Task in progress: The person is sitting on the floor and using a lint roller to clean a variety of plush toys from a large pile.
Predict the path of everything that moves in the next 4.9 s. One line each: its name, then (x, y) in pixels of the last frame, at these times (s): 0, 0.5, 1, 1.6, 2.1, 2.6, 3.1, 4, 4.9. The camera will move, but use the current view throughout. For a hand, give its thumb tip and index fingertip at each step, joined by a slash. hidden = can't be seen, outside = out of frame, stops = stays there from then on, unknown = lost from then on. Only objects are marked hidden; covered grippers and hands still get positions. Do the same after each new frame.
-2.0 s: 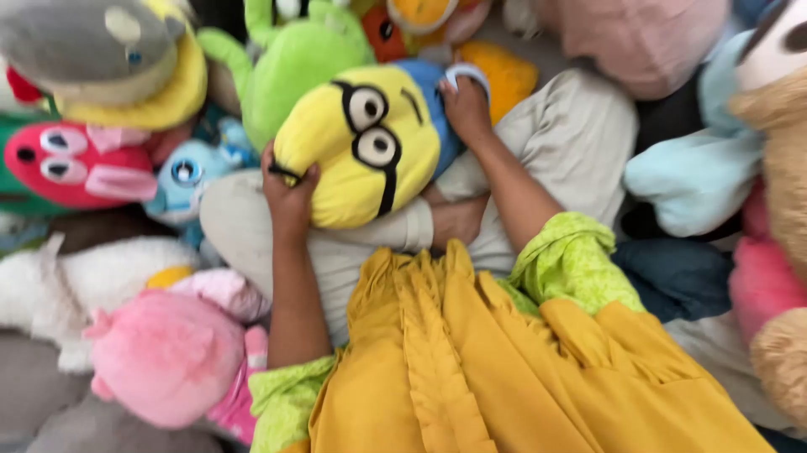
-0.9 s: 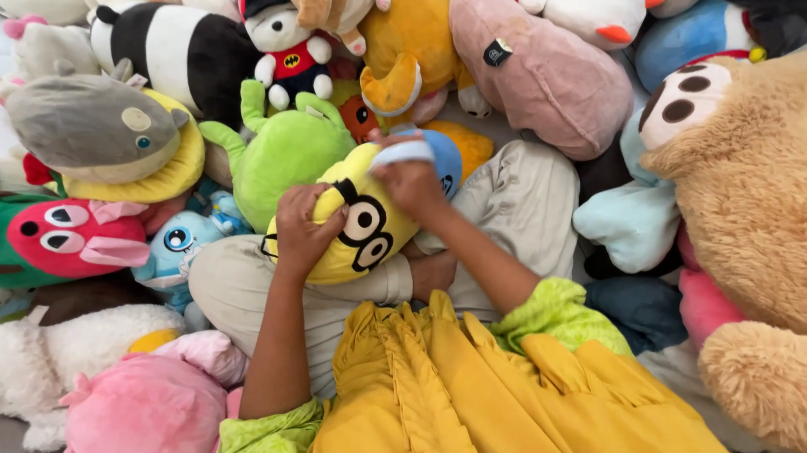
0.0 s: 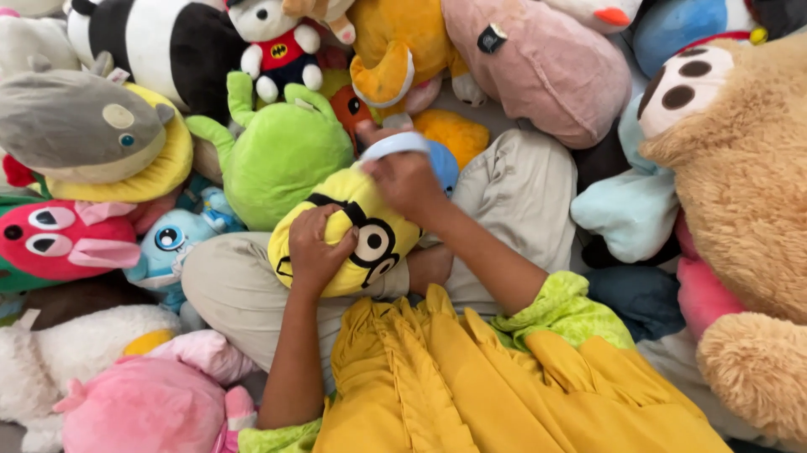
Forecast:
yellow and blue Minion plush: (359, 224) (362, 225) (364, 223) (372, 219) (368, 228) (376, 231) (384, 228) (364, 162) (361, 171)
lint brush with pale blue strap: (395, 147) (420, 158) (421, 152) (427, 142) (433, 152) (453, 145) (470, 144) (456, 159) (396, 122)
left hand: (356, 229)/(339, 212) (363, 236)/(345, 219) (365, 236)/(347, 220) (375, 243)/(357, 226) (366, 239)/(347, 222) (361, 264)/(347, 245) (373, 266)/(357, 244) (337, 187)/(346, 133) (347, 207)/(367, 177)
right hand: (346, 157)/(361, 146) (382, 171)/(395, 164) (392, 165)/(400, 155) (404, 143)/(413, 150) (405, 164)/(416, 159) (430, 148)/(437, 155) (441, 151)/(451, 141) (433, 169)/(434, 148) (370, 129)/(372, 118)

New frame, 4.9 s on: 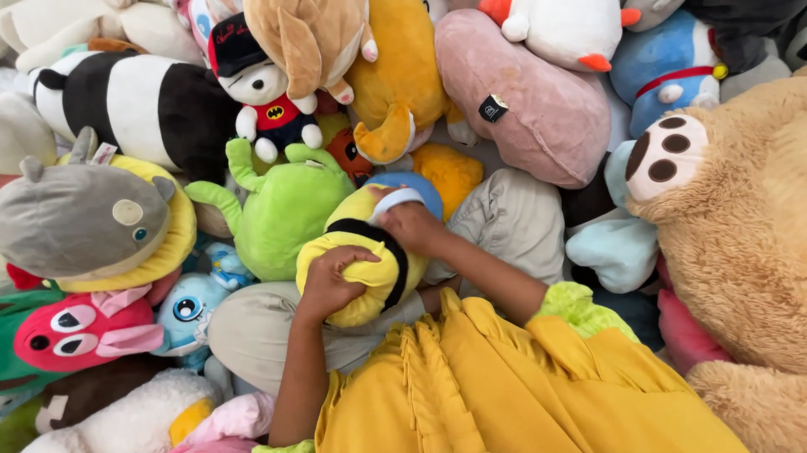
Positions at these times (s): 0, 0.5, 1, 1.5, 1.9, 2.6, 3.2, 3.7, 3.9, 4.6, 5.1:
lint brush with pale blue strap: (397, 201) (412, 198) (433, 199) (428, 194) (405, 195) (425, 179) (417, 201) (378, 238) (457, 177) (417, 203) (398, 209)
left hand: (359, 288)/(376, 259) (356, 292)/(364, 263) (366, 293)/(376, 262) (377, 298)/(385, 269) (370, 294)/(373, 261) (363, 294)/(358, 267) (362, 296)/(358, 266) (357, 295)/(348, 266) (363, 296)/(358, 265) (358, 298)/(352, 267) (357, 296)/(351, 267)
right hand: (374, 216)/(371, 194) (375, 215)/(381, 194) (406, 210)/(412, 188) (401, 207)/(411, 197) (389, 206)/(386, 209) (392, 189)/(401, 172) (376, 218)/(390, 201) (350, 263)/(341, 224) (431, 190)/(439, 188) (391, 219)/(389, 189) (383, 229)/(383, 219)

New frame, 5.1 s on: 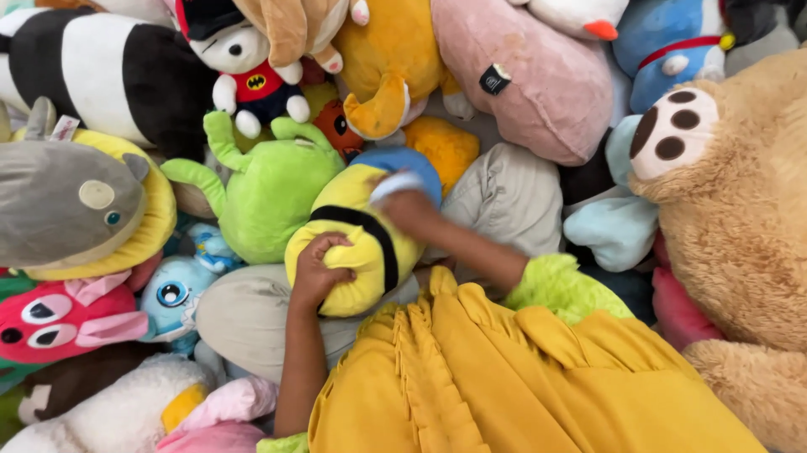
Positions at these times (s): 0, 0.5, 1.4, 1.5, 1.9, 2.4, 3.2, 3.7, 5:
yellow and blue Minion plush: (361, 229) (361, 227) (361, 221) (365, 203) (360, 226) (376, 217) (399, 203) (402, 214) (394, 195)
lint brush with pale blue strap: (397, 186) (392, 203) (429, 149) (374, 221) (438, 143) (436, 135) (481, 125) (464, 177) (391, 215)
left hand: (356, 279)/(349, 248) (357, 280)/(348, 251) (356, 273)/(345, 247) (354, 265)/(343, 240) (349, 287)/(347, 260) (371, 202)/(340, 197) (358, 225)/(346, 207) (369, 266)/(359, 231) (381, 213)/(363, 182)
right hand: (381, 208)/(381, 197) (361, 219)/(367, 216) (398, 164)/(411, 170) (341, 251)/(346, 227) (418, 154)/(424, 139) (416, 144)/(424, 133) (462, 117)/(461, 130) (430, 176)/(447, 171) (365, 243)/(360, 230)

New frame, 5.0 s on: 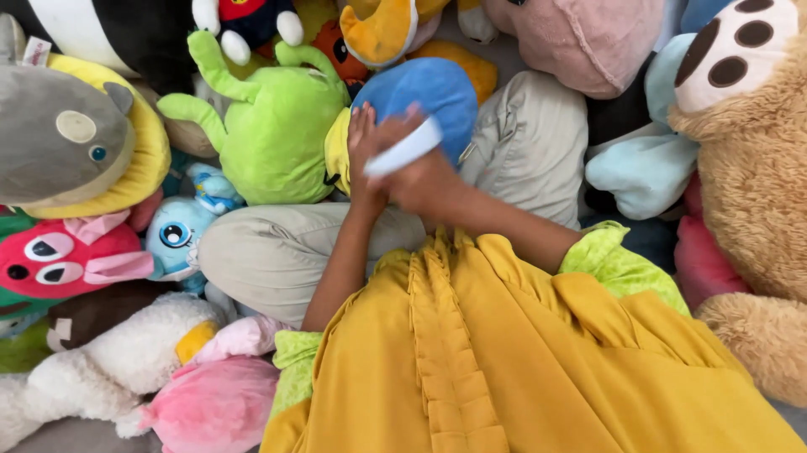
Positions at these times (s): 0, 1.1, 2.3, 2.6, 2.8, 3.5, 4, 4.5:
yellow and blue Minion plush: (406, 126) (397, 139) (380, 143) (328, 114) (390, 112) (373, 119) (359, 119) (345, 130)
lint brush with pale blue strap: (403, 148) (442, 113) (476, 65) hidden hidden hidden (453, 69) (455, 55)
left hand: (391, 147)/(371, 110) (399, 148)/(389, 131) (297, 150)/(304, 146) (226, 159)/(226, 156) (296, 167)/(294, 153) (403, 136)/(374, 84) (377, 138)/(365, 113) (398, 147)/(377, 119)
right hand: (373, 180)/(367, 165) (406, 135)/(407, 102) (455, 86)/(459, 72) (447, 99)/(451, 97) (446, 93)/(448, 91) (479, 64)/(475, 56) (428, 93)/(423, 61) (419, 73)/(432, 73)

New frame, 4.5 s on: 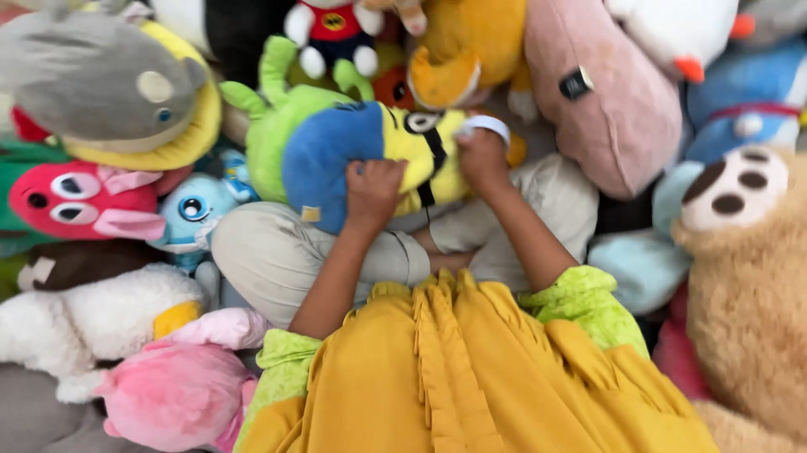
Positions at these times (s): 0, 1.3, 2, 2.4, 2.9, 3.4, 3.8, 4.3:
yellow and blue Minion plush: (376, 161) (160, 218) (87, 282) (66, 286) (42, 289) (76, 262) stops
small white plush with Batman shirt and cap: (332, 28) (332, 28) (332, 28) (332, 28) (280, 11) (385, 198) (389, 179) (399, 178)
left hand: (416, 189)/(406, 160) (195, 233)/(176, 222) (84, 274)/(24, 288) (70, 291)/(4, 304) (36, 277)/outside (333, 178)/(306, 169) (373, 187)/(329, 168) (391, 206)/(338, 169)
right hand: (452, 133)/(460, 137) (296, 174)/(247, 121) (204, 214)/(180, 189) (319, 77)/(341, 41) (315, 16)/(314, 20) (439, 217)/(437, 195) (455, 207)/(445, 170) (495, 145)/(506, 118)

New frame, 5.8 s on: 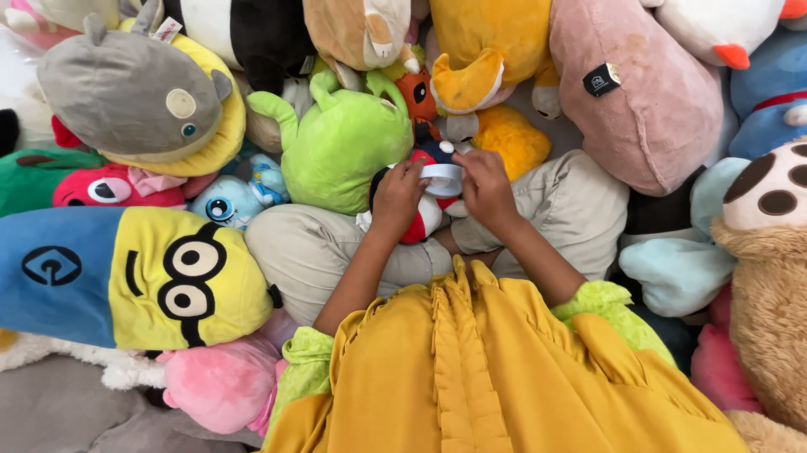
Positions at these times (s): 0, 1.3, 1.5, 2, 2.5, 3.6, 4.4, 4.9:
lint brush with pale blue strap: (443, 179) (486, 139) (393, 197) (405, 186) (407, 175) (392, 221) (500, 148) (481, 144)
small white plush with Batman shirt and cap: (419, 189) (416, 179) (421, 171) (427, 170) (427, 181) (422, 179) (426, 188) (428, 190)
left hand: (429, 179)/(426, 158) (413, 217)/(366, 167) (389, 201)/(361, 171) (383, 219)/(365, 175) (401, 225)/(368, 176) (392, 180)/(378, 168) (391, 222)/(389, 178) (399, 224)/(392, 180)
right hand: (465, 171)/(450, 156) (463, 148)/(475, 126) (367, 224)/(363, 179) (384, 209)/(382, 183) (379, 183)/(385, 177) (368, 240)/(369, 210) (473, 144)/(483, 138) (456, 146)/(467, 161)

